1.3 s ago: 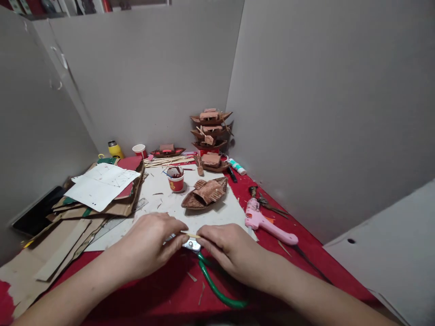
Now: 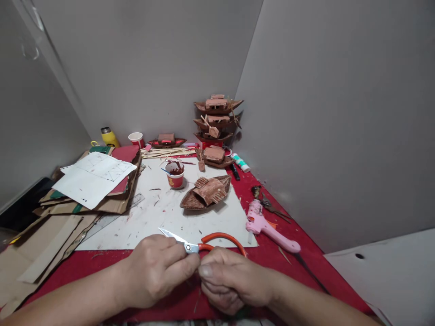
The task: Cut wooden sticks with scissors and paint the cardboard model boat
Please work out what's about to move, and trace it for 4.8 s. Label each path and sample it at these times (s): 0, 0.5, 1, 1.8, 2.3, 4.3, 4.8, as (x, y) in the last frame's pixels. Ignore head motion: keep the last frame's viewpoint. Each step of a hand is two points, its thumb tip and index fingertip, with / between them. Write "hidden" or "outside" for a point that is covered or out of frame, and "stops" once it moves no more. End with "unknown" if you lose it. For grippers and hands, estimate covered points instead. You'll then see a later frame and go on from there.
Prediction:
scissors with orange and green handles: (196, 248) (196, 248) (195, 251) (194, 255) (205, 233) (180, 234) (182, 239)
wooden stick: (187, 234) (174, 220) (162, 207) (131, 197) (127, 197) hidden (160, 223)
left hand: (188, 268)/(199, 259) (194, 274)/(207, 263) (159, 213)/(166, 209) (131, 206)/(139, 210) (124, 207)/(133, 214) unknown
right hand: (200, 270)/(227, 288) (211, 275)/(237, 295) (218, 277)/(209, 258) (229, 289)/(204, 258) (206, 276)/(202, 241) (189, 250)/(187, 241) (188, 257)/(189, 248)

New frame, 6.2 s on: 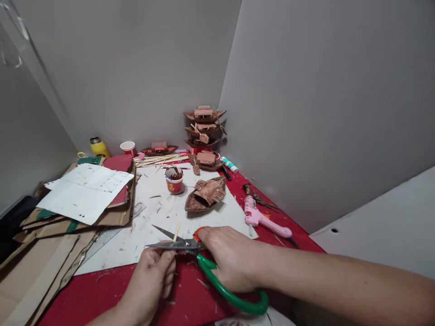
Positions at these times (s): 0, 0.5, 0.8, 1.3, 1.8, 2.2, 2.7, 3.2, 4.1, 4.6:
scissors with orange and green handles: (192, 245) (190, 241) (186, 233) (179, 229) (196, 238) (198, 244) stops
wooden stick: (176, 235) (173, 229) (169, 225) (160, 221) (150, 211) (196, 250) (208, 297) (214, 305) (195, 236) (196, 230)
left hand: (180, 246)/(164, 270) (178, 242)/(169, 256) (174, 239)/(170, 251) (164, 230)/(160, 240) (152, 216)/(157, 224) (184, 264)/(189, 266) (195, 308)/(201, 293) (206, 324)/(215, 312) (193, 230)/(196, 224) (198, 240)/(198, 232)
right hand: (212, 265)/(208, 255) (207, 258)/(204, 248) (203, 252)/(201, 237) (192, 248)/(192, 239) (214, 254)/(216, 242) (207, 260)/(207, 252) (211, 322)/(237, 324) outside (192, 226)/(172, 211) (201, 215)/(191, 222)

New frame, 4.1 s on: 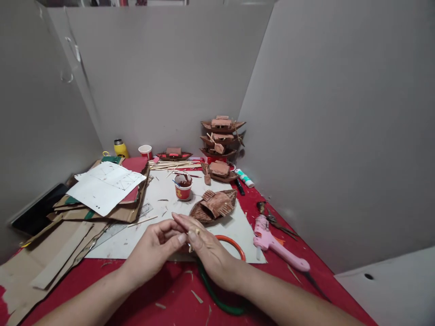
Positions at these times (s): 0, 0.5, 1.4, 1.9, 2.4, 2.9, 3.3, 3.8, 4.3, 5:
scissors with orange and green handles: (212, 264) (212, 264) (197, 252) (200, 251) (193, 232) (193, 241) (191, 241) (190, 240) (192, 235) (191, 236)
wooden stick: (191, 243) (193, 238) (144, 199) (142, 206) (146, 211) (149, 212) (154, 215) (157, 214) (151, 210) (159, 214)
left hand: (189, 237)/(194, 232) (193, 248)/(195, 240) (144, 200)/(144, 190) (140, 200)/(139, 195) (146, 207)/(147, 201) (144, 203)/(146, 203) (149, 208)/(149, 207) (152, 208)/(149, 206) (149, 201)/(144, 201) (160, 211)/(155, 204)
right hand: (189, 232)/(174, 215) (199, 225)/(190, 229) (234, 280)/(213, 258) (225, 281)/(224, 277) (190, 269)/(194, 254) (195, 274)/(193, 247) (195, 276)/(194, 246) (189, 274)/(201, 252) (195, 267)/(201, 251) (195, 268)/(201, 252)

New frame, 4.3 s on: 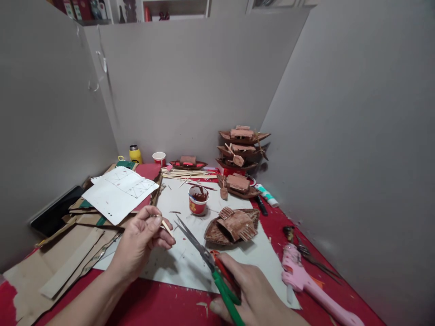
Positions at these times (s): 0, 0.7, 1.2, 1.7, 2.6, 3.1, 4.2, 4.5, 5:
scissors with orange and green handles: (209, 260) (208, 262) (206, 263) (206, 263) (207, 265) (213, 258) (233, 256) (231, 264) (210, 265)
wooden stick: (167, 227) (175, 234) (174, 230) (175, 233) (175, 239) (178, 242) (218, 312) (194, 260) (176, 240)
left hand: (165, 217)/(159, 215) (176, 230)/(171, 221) (175, 228)/(169, 222) (171, 225)/(167, 224) (166, 226)/(163, 228) (174, 229)/(168, 219) (226, 301)/(213, 292) (196, 255)/(192, 251) (168, 231)/(165, 234)
right hand: (213, 302)/(220, 283) (212, 304)/(220, 284) (209, 307)/(215, 279) (206, 305)/(216, 276) (209, 290)/(222, 282) (212, 290)/(223, 279) (210, 284)/(212, 267) (217, 285)/(222, 274) (206, 295)/(217, 265)

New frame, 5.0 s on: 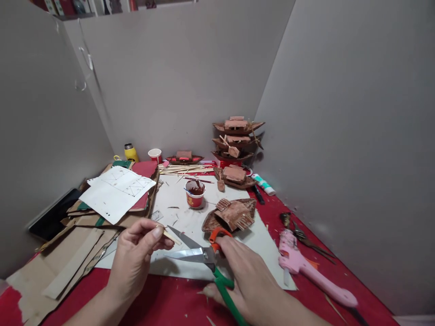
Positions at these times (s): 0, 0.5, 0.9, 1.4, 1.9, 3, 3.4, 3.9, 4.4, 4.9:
right hand: (205, 285)/(214, 256) (206, 272)/(213, 244) (208, 264)/(215, 245) (208, 262)/(216, 245) (209, 263)/(216, 246) (208, 273)/(216, 255) (209, 272)/(216, 254) (204, 279)/(215, 258) (209, 273)/(215, 253) (209, 274)/(215, 255)

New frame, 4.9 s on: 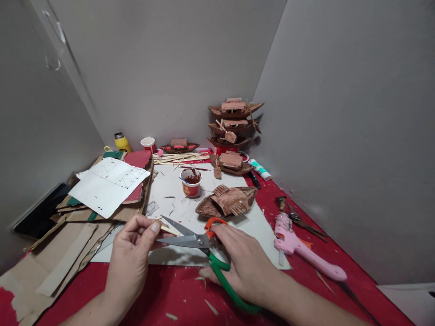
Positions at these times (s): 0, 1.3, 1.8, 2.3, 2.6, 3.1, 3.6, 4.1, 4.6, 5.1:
right hand: (206, 262)/(211, 243) (204, 265)/(212, 246) (203, 270)/(217, 255) (203, 271)/(219, 262) (205, 267)/(217, 256) (203, 265)/(211, 243) (206, 256)/(214, 241) (206, 257)/(215, 241) (206, 260)/(214, 246) (206, 260)/(215, 248)

